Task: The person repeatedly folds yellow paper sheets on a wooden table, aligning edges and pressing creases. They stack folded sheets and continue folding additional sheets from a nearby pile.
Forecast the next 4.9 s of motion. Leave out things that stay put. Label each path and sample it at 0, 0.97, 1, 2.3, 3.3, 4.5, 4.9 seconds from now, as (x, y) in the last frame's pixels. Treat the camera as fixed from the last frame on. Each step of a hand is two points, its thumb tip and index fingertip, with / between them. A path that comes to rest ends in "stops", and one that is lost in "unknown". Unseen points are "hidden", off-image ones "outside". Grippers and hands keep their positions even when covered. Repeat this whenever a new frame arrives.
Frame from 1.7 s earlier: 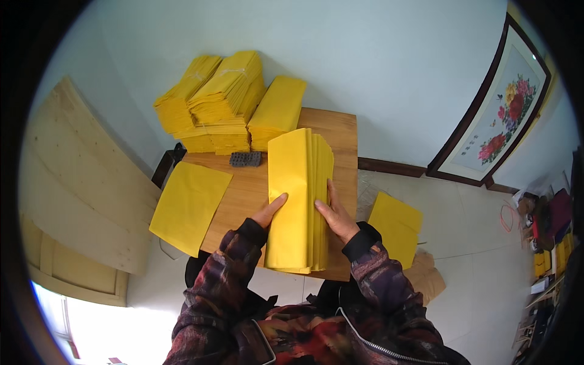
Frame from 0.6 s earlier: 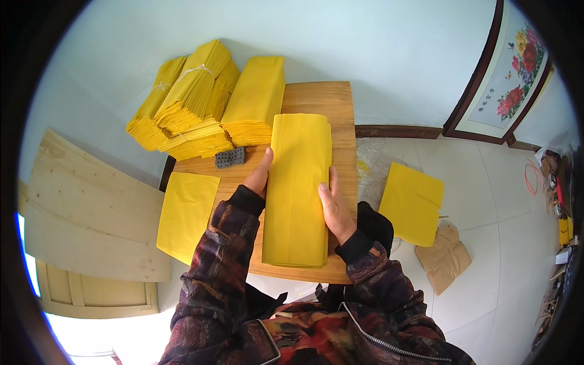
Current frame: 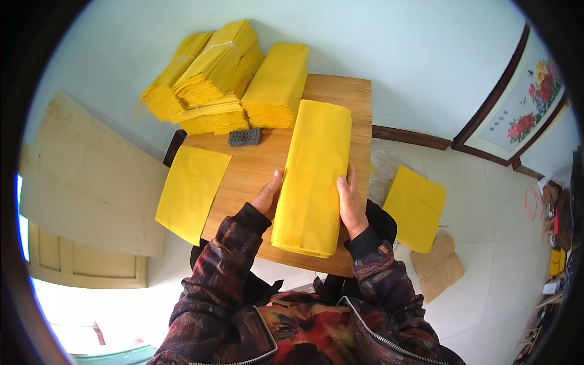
stack of folded yellow paper: (313, 178) (313, 199) (311, 201) (308, 222) (330, 185) (327, 154) (335, 112)
left hand: (278, 170)/(301, 173) (290, 232)/(302, 220) (292, 241)/(302, 224) (274, 173)/(288, 156) (272, 170)/(269, 153) (284, 204)/(277, 169) (325, 149)/(307, 127)
right hand: (341, 176)/(345, 160) (338, 188)/(327, 172) (335, 189)/(324, 174) (358, 256)/(356, 245) (380, 179)/(375, 179) (340, 175)/(351, 168) (354, 114)/(354, 113)

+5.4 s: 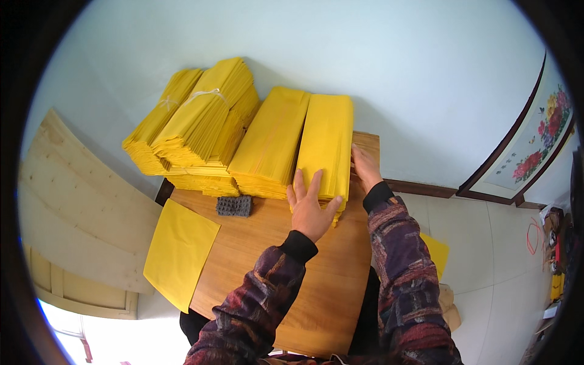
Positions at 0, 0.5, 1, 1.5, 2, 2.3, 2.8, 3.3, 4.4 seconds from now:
left hand: (339, 199)/(319, 172) (329, 209)/(314, 176) (311, 220)/(300, 188) (300, 210)/(280, 194) (302, 208)/(286, 196) (301, 206)/(293, 198) (312, 201)/(317, 197) (314, 203)/(318, 201) (321, 182)/(311, 152)
right hand: (354, 144)/(342, 149) (352, 142)/(343, 148) (347, 138)/(336, 141) (351, 151)/(342, 144) (355, 164)/(344, 158) (352, 164)/(337, 161) (351, 170)/(336, 168) (351, 170)/(338, 167) (333, 167)/(338, 155)

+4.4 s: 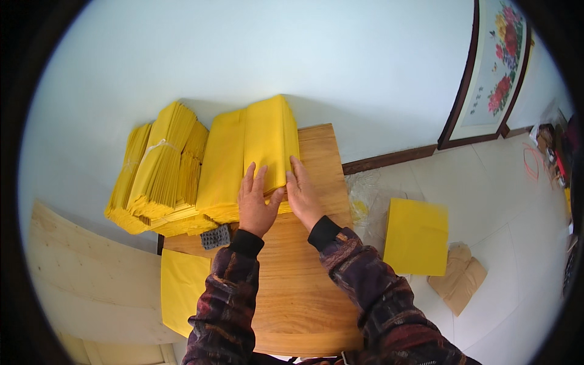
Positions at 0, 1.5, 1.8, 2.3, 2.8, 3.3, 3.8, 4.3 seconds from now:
stack of folded yellow paper: (271, 148) (270, 164) stops
left hand: (283, 191)/(264, 166) (298, 218)/(285, 182) (247, 318)/(243, 313) (206, 316)/(212, 314) (200, 328)/(201, 327) (291, 320)/(287, 300) (306, 318)/(297, 298) (307, 317)/(297, 298)
right hand: (289, 172)/(292, 159) (328, 250)/(322, 240) (329, 302)/(324, 292) (317, 308)/(311, 301) (376, 267)/(376, 259) (397, 276)/(399, 267) (393, 268)/(392, 257) (394, 265)/(392, 258)

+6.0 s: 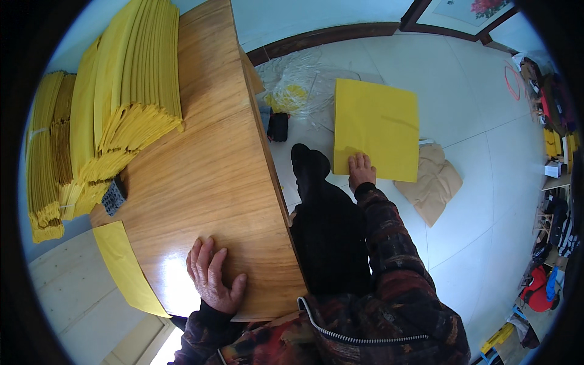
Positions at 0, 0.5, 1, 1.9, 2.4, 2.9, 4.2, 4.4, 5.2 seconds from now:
batch of flat yellow paper sheets: (377, 129) (377, 129) (392, 111) hidden (142, 361) (107, 343) (122, 286) (124, 284) (126, 282)
left hand: (242, 273)/(222, 251) (242, 273)/(222, 251) (244, 266)/(226, 244) (186, 327)/(211, 276) (156, 340)/(144, 323) (118, 336)/(110, 324) (137, 287)/(134, 280) (138, 286)/(135, 279) (135, 287)/(130, 281)
right hand: (353, 170)/(352, 157) (357, 167)/(356, 154) (408, 132)/(409, 116) unknown

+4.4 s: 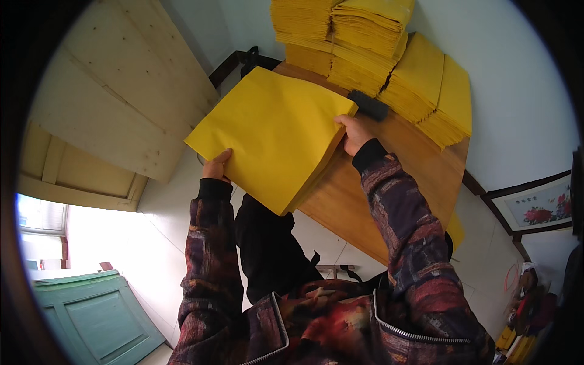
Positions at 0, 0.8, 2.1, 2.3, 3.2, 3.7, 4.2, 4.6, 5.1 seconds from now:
left hand: (228, 150)/(227, 143) (230, 147)/(225, 138) (244, 151)/(251, 148) (248, 177)/(250, 170) (244, 168)/(254, 163) (243, 156)/(239, 151) (243, 187)/(221, 178) (254, 193)/(235, 181) (247, 181)/(231, 168)
right hand: (336, 116)/(331, 115) (341, 122)/(341, 123) (341, 121)/(345, 125) (340, 122)/(345, 125) (345, 149)/(351, 141) (325, 131)/(332, 120) (367, 118)/(369, 111) (370, 111)/(373, 110) (305, 174)/(294, 158)

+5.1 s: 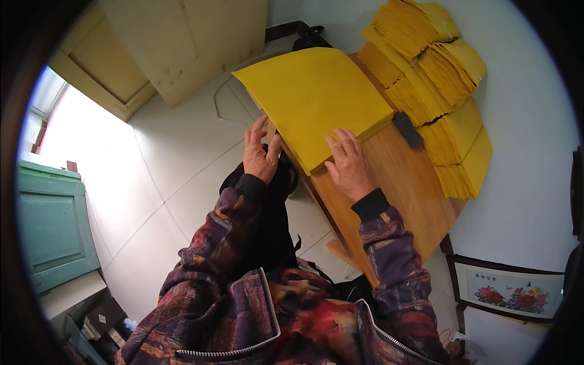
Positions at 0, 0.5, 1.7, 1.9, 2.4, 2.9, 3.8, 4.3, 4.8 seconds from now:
left hand: (276, 138)/(265, 119) (287, 130)/(284, 116) (292, 129)/(296, 126) (294, 127)/(301, 123) (294, 127)/(301, 127) (295, 134)/(301, 128) (296, 126)/(300, 123) (296, 133)/(300, 127) (296, 128)/(300, 125)
right hand: (333, 159)/(333, 140) (333, 155)/(331, 145) (345, 146)/(348, 138) (331, 161)/(329, 149) (336, 152)/(336, 147) (333, 148)/(336, 141) (335, 153)/(335, 148) (336, 147)/(338, 142) (331, 159)/(330, 154)

